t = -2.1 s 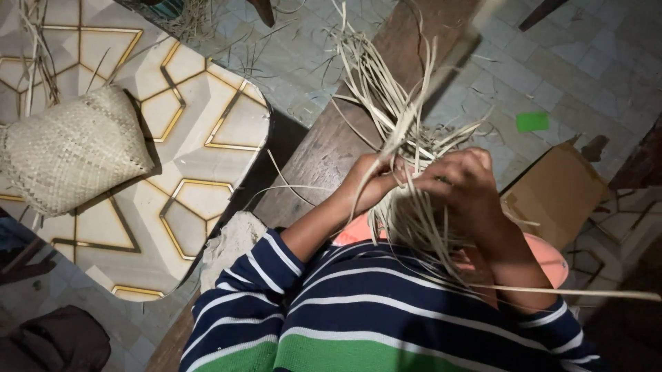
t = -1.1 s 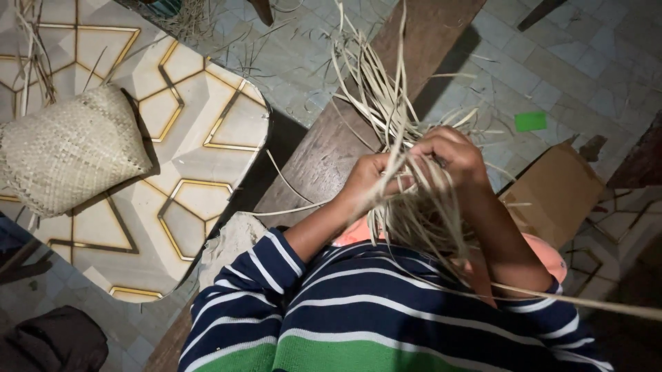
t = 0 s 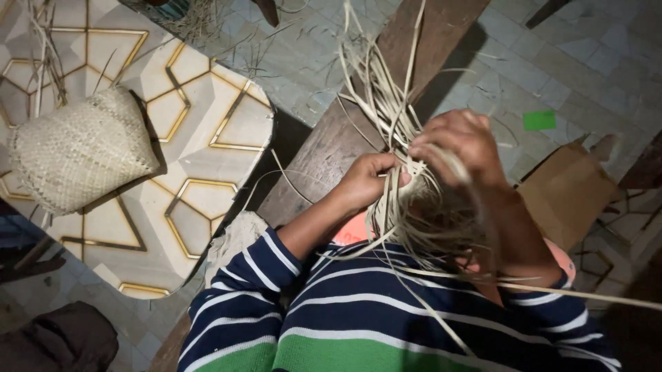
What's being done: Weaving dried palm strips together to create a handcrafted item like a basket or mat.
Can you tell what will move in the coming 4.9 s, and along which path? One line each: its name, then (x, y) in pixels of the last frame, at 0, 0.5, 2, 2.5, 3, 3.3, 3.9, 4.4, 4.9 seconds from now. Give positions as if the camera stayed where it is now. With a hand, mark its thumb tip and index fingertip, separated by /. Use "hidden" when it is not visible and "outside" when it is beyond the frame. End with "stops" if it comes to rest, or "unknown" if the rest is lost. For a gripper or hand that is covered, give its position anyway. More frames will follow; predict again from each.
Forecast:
right hand: (412, 154)/(412, 146) (409, 167)/(415, 158) (414, 168)/(417, 167) (415, 201)/(411, 188) (415, 198)/(420, 195) (412, 192)/(428, 184) (416, 144)/(418, 141) (414, 137)/(416, 131) (436, 81)/(451, 78)

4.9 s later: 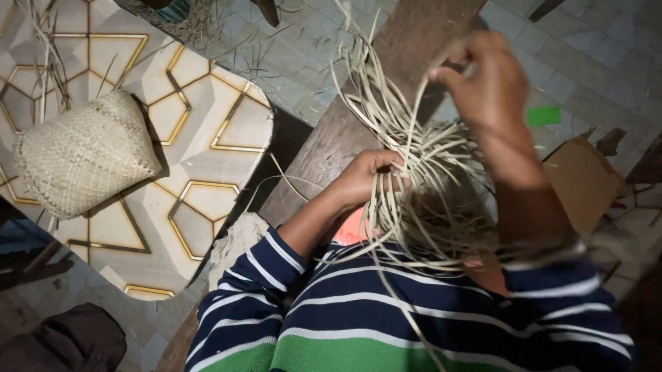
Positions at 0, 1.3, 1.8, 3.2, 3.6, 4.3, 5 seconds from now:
partly woven palm strip basket: (419, 180) (416, 179) (416, 176) (406, 165) (397, 172) (396, 172) (405, 180)
left hand: (407, 186)/(401, 182) (409, 180)/(407, 164) (409, 181)/(405, 164) (403, 152)/(397, 152) (362, 52)/(364, 54) (395, 143)/(378, 161) (387, 169)/(389, 161)
right hand: (437, 79)/(453, 75) (413, 157)/(413, 146) (402, 140)/(404, 135) (382, 211)/(382, 195) (398, 233)/(402, 236) (395, 242)/(388, 237) (415, 158)/(403, 125)

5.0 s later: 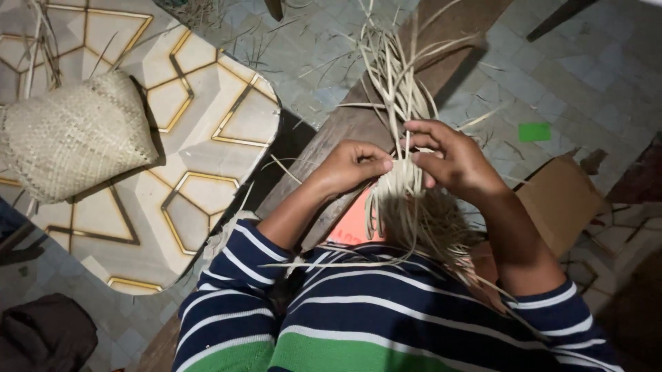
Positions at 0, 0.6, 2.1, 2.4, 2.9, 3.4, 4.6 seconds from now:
left hand: (390, 168)/(392, 160) (333, 120)/(335, 122) (407, 174)/(409, 170) (405, 160)/(404, 157) (401, 155)/(405, 151) (406, 162)/(407, 159) (400, 160)/(398, 155)
right hand: (420, 159)/(410, 124) (423, 164)/(425, 127) (409, 98)/(429, 48) (415, 142)/(414, 142) (428, 170)/(427, 154) (393, 200)/(386, 192) (426, 165)/(425, 160)

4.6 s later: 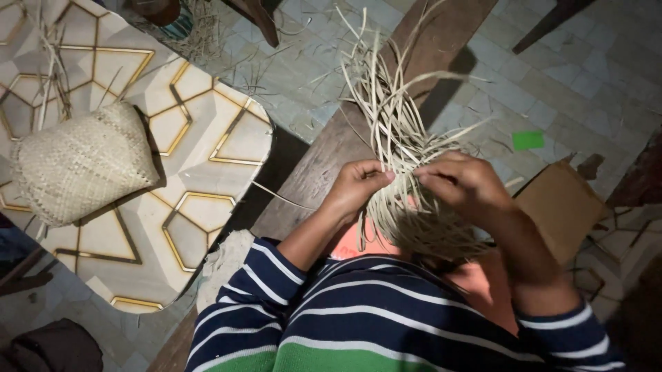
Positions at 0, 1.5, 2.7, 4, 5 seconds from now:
left hand: (395, 178)/(392, 173) (406, 172)/(392, 151) (397, 178)/(396, 172) (406, 149)/(403, 149) (381, 169)/(386, 170)
right hand: (419, 183)/(418, 177) (412, 171)/(414, 166) (403, 172)/(406, 165) (416, 169)/(414, 168) (415, 180)/(417, 175)

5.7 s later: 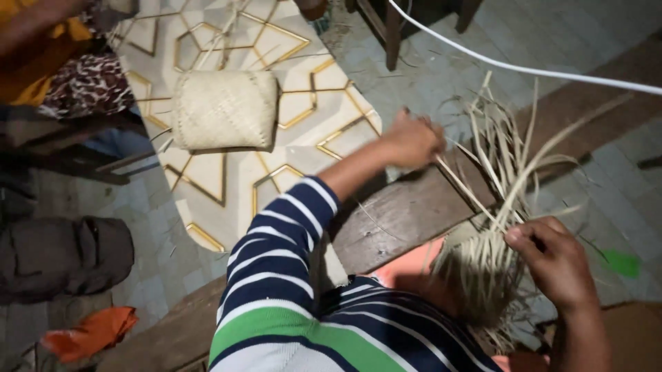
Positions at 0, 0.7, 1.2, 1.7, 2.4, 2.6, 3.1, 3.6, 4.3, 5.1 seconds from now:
partly woven palm strip basket: (488, 243) (503, 249) (509, 252) (509, 256) (509, 252) (507, 250) (505, 251) (512, 253) (511, 257) (508, 260)
left hand: (433, 155)/(429, 156) (503, 232)/(497, 226) (500, 238)/(492, 230) (511, 248)/(506, 241) (503, 232)/(497, 230) (492, 230)/(493, 230) (498, 233)/(504, 232) (492, 241)/(495, 234) (499, 256)/(501, 247) (486, 256)/(489, 255)
right hand: (514, 240)/(514, 238) (511, 239)/(519, 235) (526, 257)/(527, 256) (503, 270)/(510, 269) (523, 259)/(554, 245) (515, 257)/(543, 245) (517, 261)/(504, 250) (537, 265)/(548, 249) (523, 251)/(521, 245) (513, 237)/(513, 240)

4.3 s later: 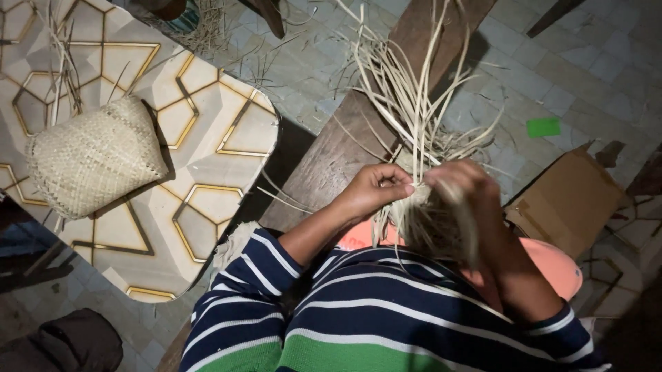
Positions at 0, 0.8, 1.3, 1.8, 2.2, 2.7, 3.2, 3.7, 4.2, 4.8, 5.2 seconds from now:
left hand: (414, 194)/(413, 183) (405, 199)/(407, 196) (404, 200)/(408, 197) (403, 191)/(407, 193) (400, 198)/(402, 199) (406, 194)/(411, 188) (405, 195)/(406, 192) (408, 202)/(405, 194) (405, 181)/(408, 174) (398, 183)/(404, 181) (400, 181)/(403, 184)
right hand: (427, 181)/(423, 177) (415, 172)/(415, 175) (411, 175)/(415, 185) (418, 196)/(414, 188) (430, 204)/(430, 190) (418, 212)/(414, 195) (415, 179)/(416, 173) (407, 166)/(410, 165) (426, 198)/(413, 201) (421, 197)/(426, 177) (410, 204)/(416, 185)

